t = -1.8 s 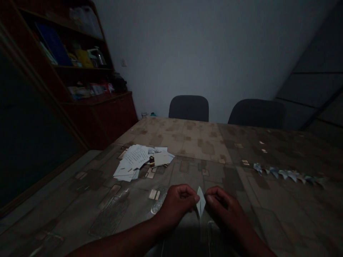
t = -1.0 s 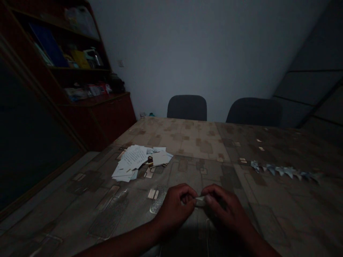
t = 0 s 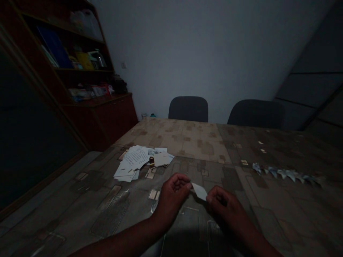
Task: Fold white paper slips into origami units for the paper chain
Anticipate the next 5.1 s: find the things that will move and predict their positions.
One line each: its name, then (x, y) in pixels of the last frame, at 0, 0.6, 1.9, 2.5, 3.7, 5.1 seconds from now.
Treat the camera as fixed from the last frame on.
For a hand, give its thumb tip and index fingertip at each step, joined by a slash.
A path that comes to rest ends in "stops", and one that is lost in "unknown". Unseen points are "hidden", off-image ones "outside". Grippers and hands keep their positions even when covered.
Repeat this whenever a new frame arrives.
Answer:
folded white paper origami unit: (199, 191) (199, 198) (201, 203) (202, 201) stops
left hand: (193, 187)/(190, 187) (200, 194)/(194, 197) (201, 195)/(198, 203) (204, 199)/(200, 203) (203, 198)/(199, 199) (202, 202)/(199, 206)
right hand: (205, 198)/(211, 207) (206, 199)/(204, 201) (205, 200)/(204, 207) (205, 200)/(205, 204) (205, 203)/(205, 198) (207, 199)/(207, 198)

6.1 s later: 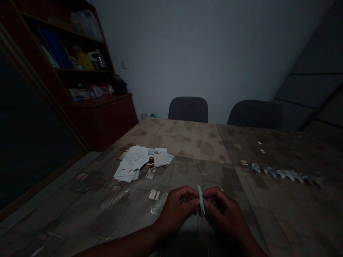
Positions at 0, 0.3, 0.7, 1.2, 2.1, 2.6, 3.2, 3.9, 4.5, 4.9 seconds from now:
left hand: (202, 203)/(200, 201) (203, 204)/(200, 202) (200, 202)/(198, 200) (200, 198)/(196, 198) (200, 201)/(197, 200) (200, 203)/(199, 203) (202, 201)/(196, 196) stops
right hand: (204, 201)/(203, 200) (205, 202)/(204, 202) (205, 202)/(202, 200) (205, 195)/(204, 203) (204, 201)/(203, 204) (202, 202)/(203, 207) (201, 198)/(203, 204) (200, 201)/(202, 204) (198, 206)/(200, 201) (200, 206)/(205, 212)

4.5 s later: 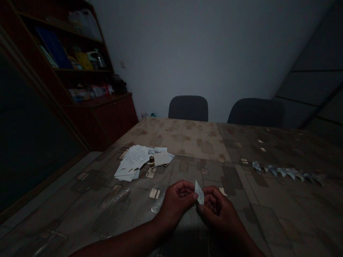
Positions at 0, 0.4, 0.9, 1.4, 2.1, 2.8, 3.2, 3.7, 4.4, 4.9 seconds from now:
folded white paper origami unit: (199, 193) (199, 193) (196, 193) (198, 195) (197, 196) (197, 198) (198, 198) (197, 196) (198, 193) (200, 210)
left hand: (201, 196)/(196, 193) (201, 196)/(195, 192) (198, 192)/(193, 188) (202, 195)/(197, 195) (200, 191)/(194, 200) (198, 191)/(192, 199) (198, 194)/(193, 202) (196, 191)/(191, 199) (194, 186)/(193, 196) (198, 210)/(194, 213)
right hand: (198, 205)/(200, 199) (200, 204)/(205, 210) (200, 208)/(205, 210) (200, 207)/(207, 211) (199, 205)/(206, 210) (202, 200)/(208, 210) (200, 202)/(208, 210) (199, 203)/(206, 210) (202, 198)/(207, 207) (203, 203)/(204, 206)

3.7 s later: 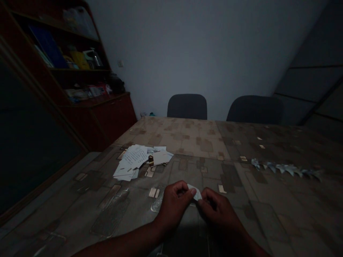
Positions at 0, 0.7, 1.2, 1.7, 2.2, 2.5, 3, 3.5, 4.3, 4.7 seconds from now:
folded white paper origami unit: (196, 194) (197, 191) (200, 208) (199, 209) (201, 209) (201, 209) stops
left hand: (196, 189)/(191, 197) (194, 184)/(193, 194) (197, 208)/(194, 211) (194, 209)/(193, 206) (198, 216)/(196, 220) (194, 225)/(196, 226) (196, 223)/(199, 224) (186, 213)/(192, 223) (183, 217)/(193, 224) (183, 209)/(191, 213)
right hand: (199, 201)/(206, 207) (201, 196)/(206, 204) (202, 201)/(204, 204) (204, 205)/(204, 205) (205, 204)/(200, 202) (205, 203)/(200, 202) (205, 202)/(201, 202) (204, 209)/(201, 204) (208, 211)/(206, 206) (207, 212)/(204, 210)

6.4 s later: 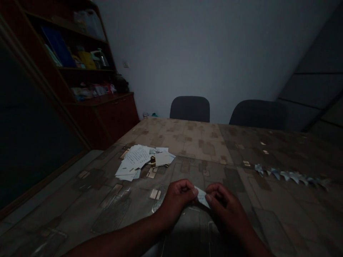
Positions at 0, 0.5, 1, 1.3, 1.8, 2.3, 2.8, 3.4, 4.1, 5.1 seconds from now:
folded white paper origami unit: (202, 197) (201, 191) (203, 192) (202, 192) (202, 197) (204, 198) (204, 198) (203, 202) (202, 208) (201, 209)
left hand: (200, 191)/(194, 197) (201, 188)/(195, 195) (203, 191)/(198, 191) (203, 193)/(200, 186) (201, 194)/(197, 193) (202, 199)/(198, 198) (206, 201)/(201, 198) (203, 202)/(198, 193) (201, 215)/(198, 217) (193, 226)/(203, 221)
right hand: (207, 196)/(207, 199) (207, 199)/(206, 200) (209, 195)/(209, 199) (207, 195)/(208, 200) (207, 196)/(206, 201) (204, 198)/(203, 200) (204, 198)/(205, 201) (204, 198)/(207, 205) (204, 204)/(205, 204) (202, 197)/(205, 199)

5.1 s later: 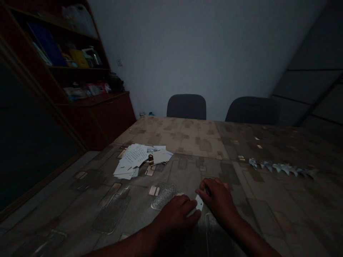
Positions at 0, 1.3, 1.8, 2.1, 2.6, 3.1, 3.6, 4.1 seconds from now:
left hand: (191, 219)/(200, 214) (184, 215)/(193, 216) (183, 209)/(192, 208) (192, 206)/(193, 201) (189, 200)/(193, 192) (200, 218)/(198, 203) (194, 201)/(197, 203) (191, 209)/(188, 210)
right hand: (199, 192)/(202, 194) (203, 211)/(201, 197) (206, 193)/(204, 196) (201, 200)/(202, 198) (203, 200)/(203, 202) (205, 195)/(205, 202) (206, 197)/(204, 198) (198, 207)/(201, 212)

